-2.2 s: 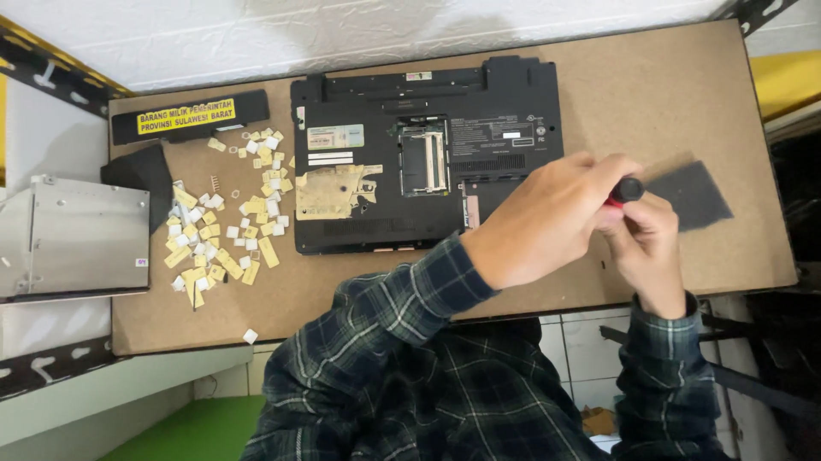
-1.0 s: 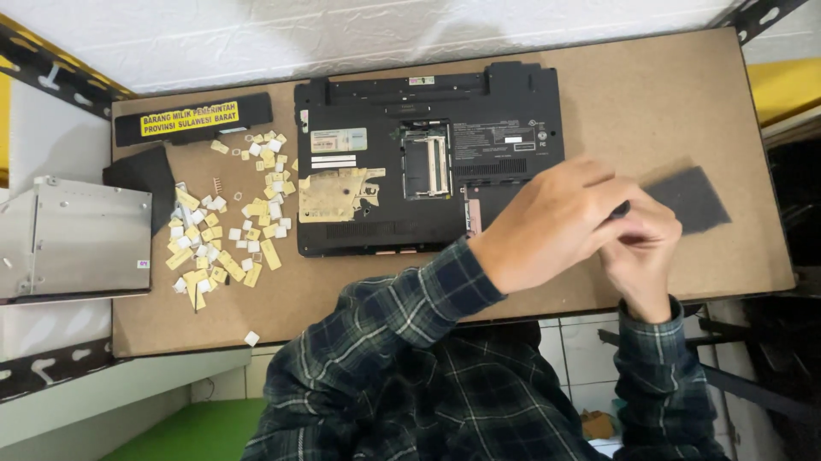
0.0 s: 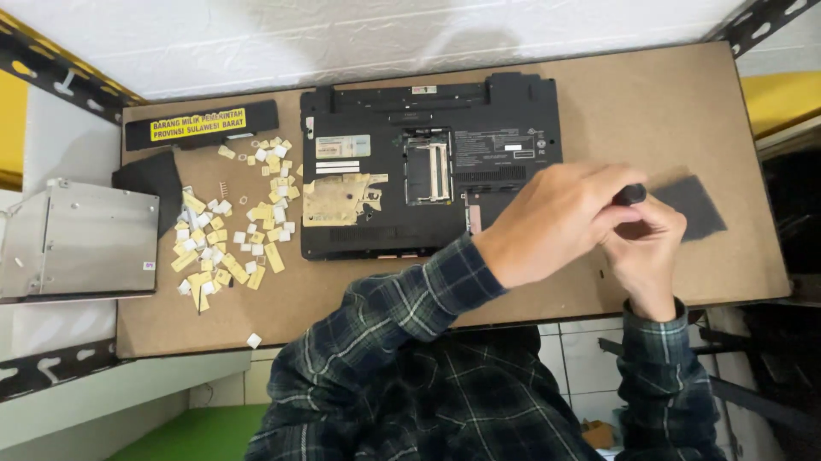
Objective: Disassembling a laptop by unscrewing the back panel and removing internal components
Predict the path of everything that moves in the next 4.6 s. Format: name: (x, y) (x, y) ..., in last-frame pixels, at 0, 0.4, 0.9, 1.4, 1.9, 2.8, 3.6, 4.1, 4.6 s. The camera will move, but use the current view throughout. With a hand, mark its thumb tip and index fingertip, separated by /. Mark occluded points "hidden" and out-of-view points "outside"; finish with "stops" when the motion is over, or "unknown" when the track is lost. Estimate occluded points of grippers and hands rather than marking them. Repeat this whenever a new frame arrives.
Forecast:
red and black screwdriver: (626, 197) (625, 225) (622, 217) (630, 223) (615, 231) (624, 236) (634, 217) (624, 218) (614, 219)
left hand: (638, 224)/(641, 189) (603, 222)/(653, 221) (619, 222)/(650, 201) (634, 248)/(654, 210) (635, 247)/(651, 203) (600, 232)/(643, 239) (632, 235)/(632, 209) (622, 232)/(636, 206) (611, 221)/(643, 209)
right hand: (601, 220)/(603, 227) (598, 221)/(588, 206) (598, 226)/(591, 234) (596, 228)/(588, 230) (595, 231)/(600, 251) (600, 227)/(602, 251) (589, 238)/(601, 245) (590, 240)/(590, 247) (588, 226)/(592, 236)

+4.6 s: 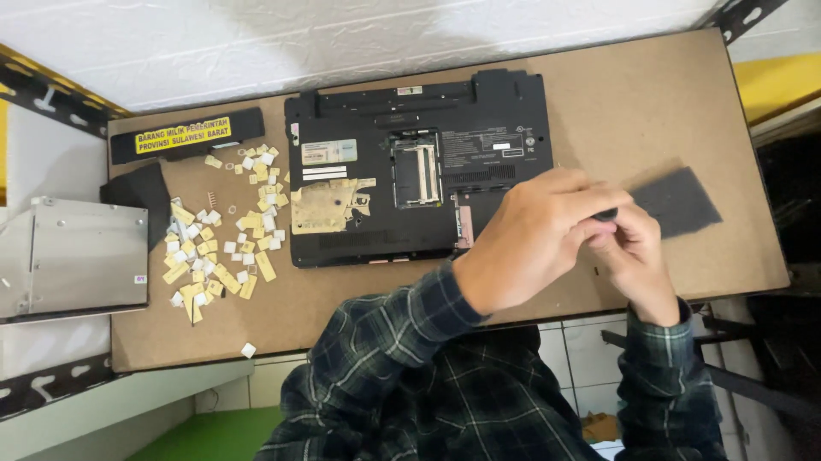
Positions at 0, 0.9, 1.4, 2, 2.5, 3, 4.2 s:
red and black screwdriver: (604, 216) (604, 212) (610, 217) (594, 209) (569, 206) (391, 257) (471, 286)
black laptop: (418, 170) (418, 170) (418, 170) (418, 170) (418, 170) (418, 168) (418, 151)
left hand: (600, 219)/(631, 207) (617, 226)/(610, 201) (617, 227)/(616, 208) (594, 228)/(617, 194) (592, 208)/(594, 182) (408, 253)/(397, 236) (464, 340)/(441, 306)
right hand: (579, 223)/(583, 233) (576, 230)/(594, 252) (579, 226)/(580, 227) (569, 229)/(570, 235) (587, 210)/(578, 191) (524, 191)/(548, 176) (558, 170)/(565, 132)

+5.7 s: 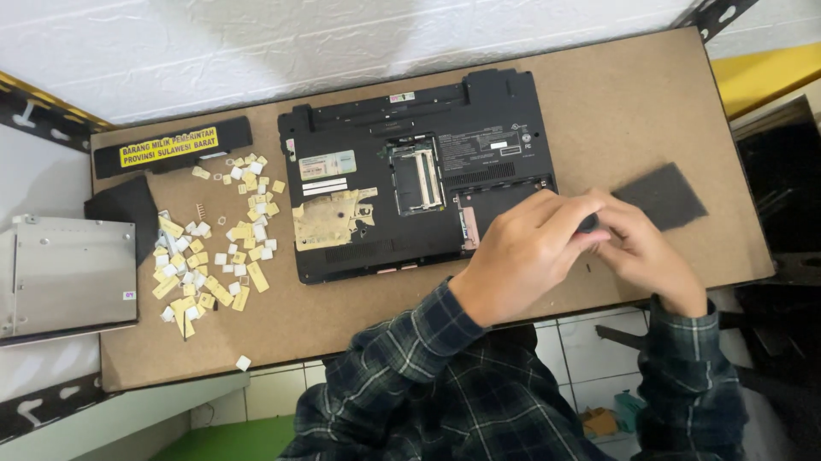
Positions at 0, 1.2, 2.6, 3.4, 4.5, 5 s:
red and black screwdriver: (588, 224) (614, 237) (631, 213) (616, 203) (264, 308) (268, 300)
left hand: (602, 234)/(601, 210) (627, 230)/(629, 198) (624, 225)/(627, 202) (607, 224)/(631, 182) (222, 308)/(205, 295) (224, 300)/(206, 291)
right hand: (580, 234)/(573, 238) (597, 233)/(603, 251) (597, 228)/(603, 246) (589, 223)/(583, 217) (522, 120)/(545, 88) (530, 145)/(543, 121)

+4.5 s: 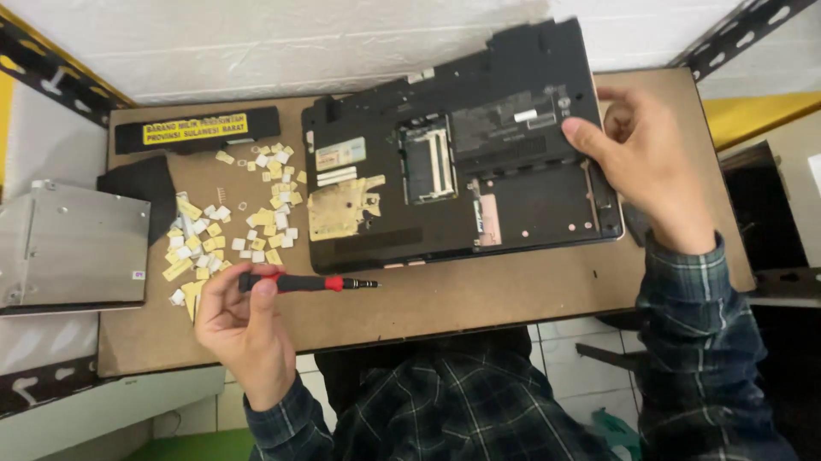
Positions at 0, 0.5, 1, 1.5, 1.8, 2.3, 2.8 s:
red and black screwdriver: (305, 283) (309, 275) (320, 253) (476, 210) (505, 190) (509, 190) (514, 188)
black laptop: (452, 159) (451, 166) (444, 177) (431, 173) stops
left hand: (266, 279)/(248, 265) (268, 271)/(248, 261) (287, 246)/(261, 232) (315, 193)/(318, 158) (187, 220)/(179, 206) (204, 219)/(203, 214) (187, 208)/(184, 208)
right hand: (568, 120)/(586, 94) (566, 146)/(573, 127) (552, 169)/(573, 149) (477, 225)/(446, 216) (504, 209)/(474, 202) (506, 209)/(477, 204) (508, 209)/(482, 201)

